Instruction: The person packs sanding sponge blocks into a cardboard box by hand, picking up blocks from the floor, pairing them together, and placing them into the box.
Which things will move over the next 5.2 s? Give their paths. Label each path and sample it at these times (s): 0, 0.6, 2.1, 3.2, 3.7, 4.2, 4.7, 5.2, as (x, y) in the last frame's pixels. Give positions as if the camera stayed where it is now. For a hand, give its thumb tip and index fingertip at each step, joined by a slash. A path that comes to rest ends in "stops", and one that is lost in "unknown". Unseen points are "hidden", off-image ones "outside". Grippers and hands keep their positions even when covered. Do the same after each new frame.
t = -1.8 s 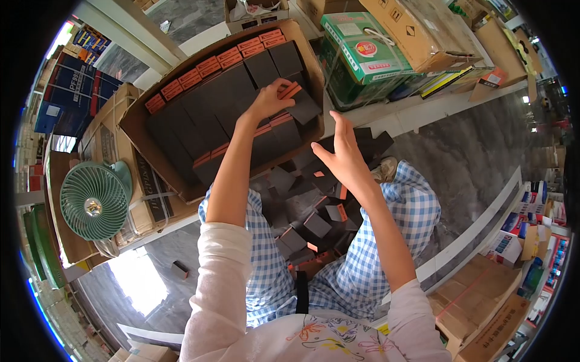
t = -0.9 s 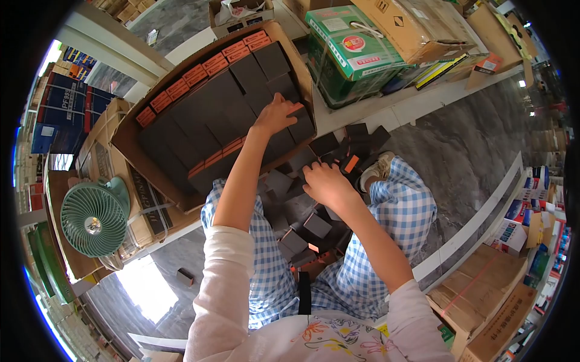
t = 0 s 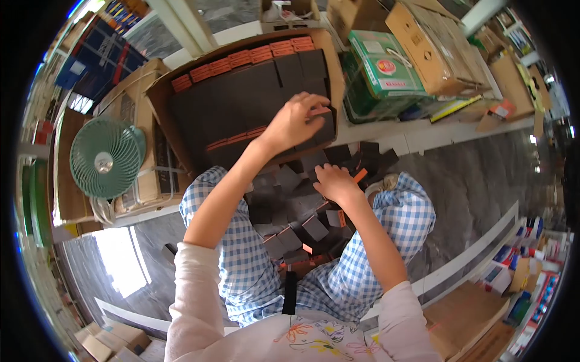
black and orange sanding sponge: hidden hidden hidden hidden (318, 208) (274, 162) (260, 152) (275, 162)
black and orange sanding sponge: hidden hidden hidden (347, 214) (342, 206) (320, 169) (292, 156) (300, 158)
left hand: (317, 118)/(328, 103) outside (135, 328)/(164, 329) (328, 222)/(342, 208) (309, 212)/(320, 201) (265, 172)/(271, 158) (258, 162)/(253, 146) (276, 185)/(268, 158)
right hand: (317, 186)/(320, 174) (316, 189)/(321, 180) (313, 196)/(317, 186) (343, 225)/(356, 206) (336, 217)/(351, 200) (313, 184)/(330, 155) (293, 178)/(305, 135) (295, 178)/(310, 138)

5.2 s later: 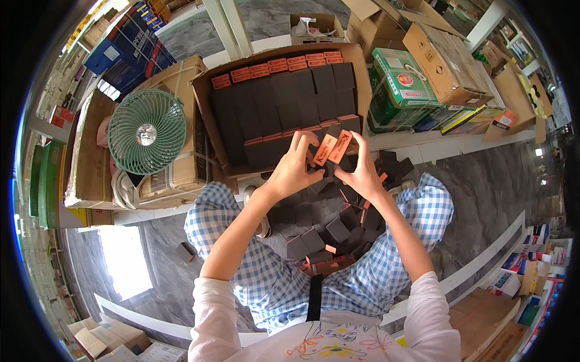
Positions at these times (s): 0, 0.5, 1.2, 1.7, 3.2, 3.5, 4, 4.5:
black and orange sanding sponge: (324, 149) (315, 148) (322, 151) (325, 147) (322, 137) (301, 124) (309, 130) (313, 127)
black and orange sanding sponge: (343, 149) (339, 152) (336, 162) (339, 161) (338, 152) (345, 148) (355, 151) (357, 151)
left hand: (322, 171)/(318, 145) (300, 144)/(314, 136) (323, 175)/(332, 130) (326, 176)/(337, 140) (322, 147)/(309, 126) (305, 139)/(297, 122) (310, 147)/(308, 128) (311, 144)/(308, 125)
right hand: (336, 168)/(353, 131) (339, 169)/(346, 133) (337, 176)/(338, 142) (338, 172)/(341, 141) (350, 144)/(339, 145) (355, 140)/(345, 141) (362, 143)/(358, 146) (365, 142)/(358, 139)

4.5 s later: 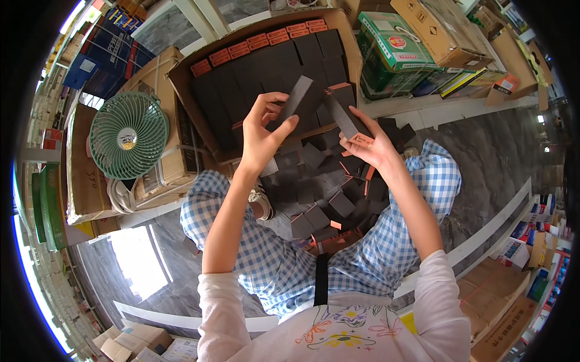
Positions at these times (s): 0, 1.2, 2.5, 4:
black and orange sanding sponge: (295, 101) (304, 112) (320, 124) (323, 126)
black and orange sanding sponge: (349, 121) (348, 119) (344, 136) (338, 128)
left hand: (295, 120)/(288, 100) (288, 122)/(283, 93) (308, 129)/(301, 123) (334, 141)/(316, 128)
right hand: (357, 111)/(349, 109) (348, 107)/(352, 104) (350, 113)/(344, 122) (348, 114)/(345, 117)

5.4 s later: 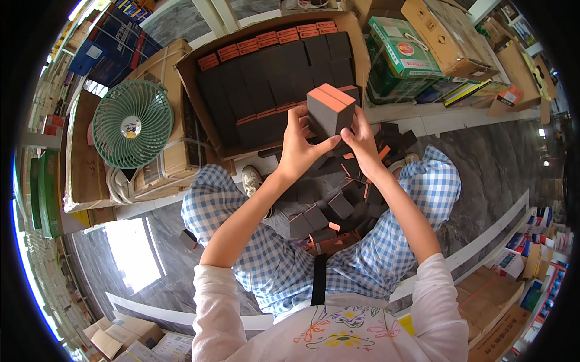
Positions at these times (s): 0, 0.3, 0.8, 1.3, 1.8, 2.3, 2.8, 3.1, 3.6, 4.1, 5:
black and orange sanding sponge: (324, 113) (331, 117) (327, 119) (320, 125) (316, 137) (291, 144) (221, 126) (228, 136) stops
black and orange sanding sponge: (340, 107) (344, 108) (339, 113) (330, 118) (324, 127) (294, 132) (221, 113) (227, 121) stops
left hand: (336, 140)/(314, 111) (339, 147)/(316, 114) (337, 147)/(311, 98) (336, 139)/(312, 101) (324, 151)/(323, 104) (285, 154)/(293, 124) (218, 132)/(214, 111) (222, 138)/(221, 120) (226, 142)/(227, 121) (237, 151)/(237, 140) (277, 144)/(289, 138)
right hand: (341, 126)/(345, 104) (333, 134)/(343, 107) (332, 138)/(342, 108) (329, 140)/(337, 112) (325, 149)/(328, 116) (316, 165)/(318, 120) (319, 155)/(311, 126) (323, 159)/(314, 134) (321, 160)/(312, 134) (322, 160)/(314, 135) (328, 167)/(324, 152)

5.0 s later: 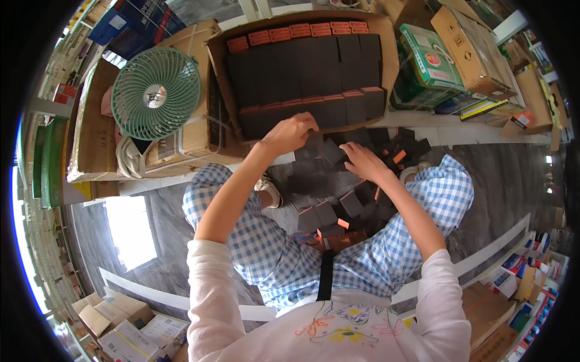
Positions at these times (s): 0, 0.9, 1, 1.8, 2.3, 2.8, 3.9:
black and orange sanding sponge: hidden hidden hidden (339, 160) (341, 160) (342, 158) (342, 118)
black and orange sanding sponge: hidden hidden hidden (375, 173) (375, 173) (376, 159) (362, 128)
left hand: (303, 133)/(315, 129) (329, 174)/(334, 172) (331, 173)/(337, 170) (347, 182)/(346, 161) (346, 172)/(350, 157) (346, 171)/(353, 154) (337, 143)/(339, 116)
right hand: (348, 163)/(345, 148) (369, 180)/(370, 174) (373, 175)/(375, 168) (376, 187)/(385, 170) (372, 187)/(387, 171) (373, 170)/(389, 158) (359, 143)/(374, 108)

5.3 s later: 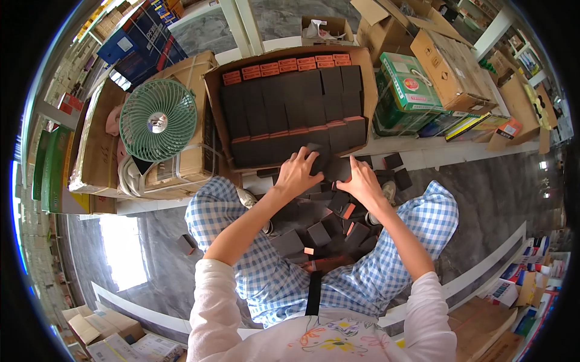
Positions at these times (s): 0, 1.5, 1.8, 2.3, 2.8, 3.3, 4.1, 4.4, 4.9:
black and orange sanding sponge: (315, 158) (308, 168) (329, 166) (317, 154) (303, 163) (319, 169) (307, 203) (301, 204) (299, 212)
black and orange sanding sponge: (338, 169) (343, 174) (346, 178) (349, 157) (345, 157) (346, 157) (324, 203) (322, 207) (308, 202)
left hand: (320, 175)/(315, 155) (311, 182)/(306, 164) (327, 185)/(326, 162) (320, 173)/(313, 151) (309, 166)/(304, 158) (309, 157)/(318, 166) (318, 208)/(311, 194) (307, 209)/(300, 196) (287, 203)/(294, 206)
right hand: (339, 185)/(355, 155) (347, 168)/(354, 179) (352, 160)/(349, 169) (371, 150)/(349, 164) (361, 152)/(347, 165) (349, 167)/(364, 165) (332, 197)/(325, 203) (329, 203)/(327, 208) (313, 211)/(321, 209)

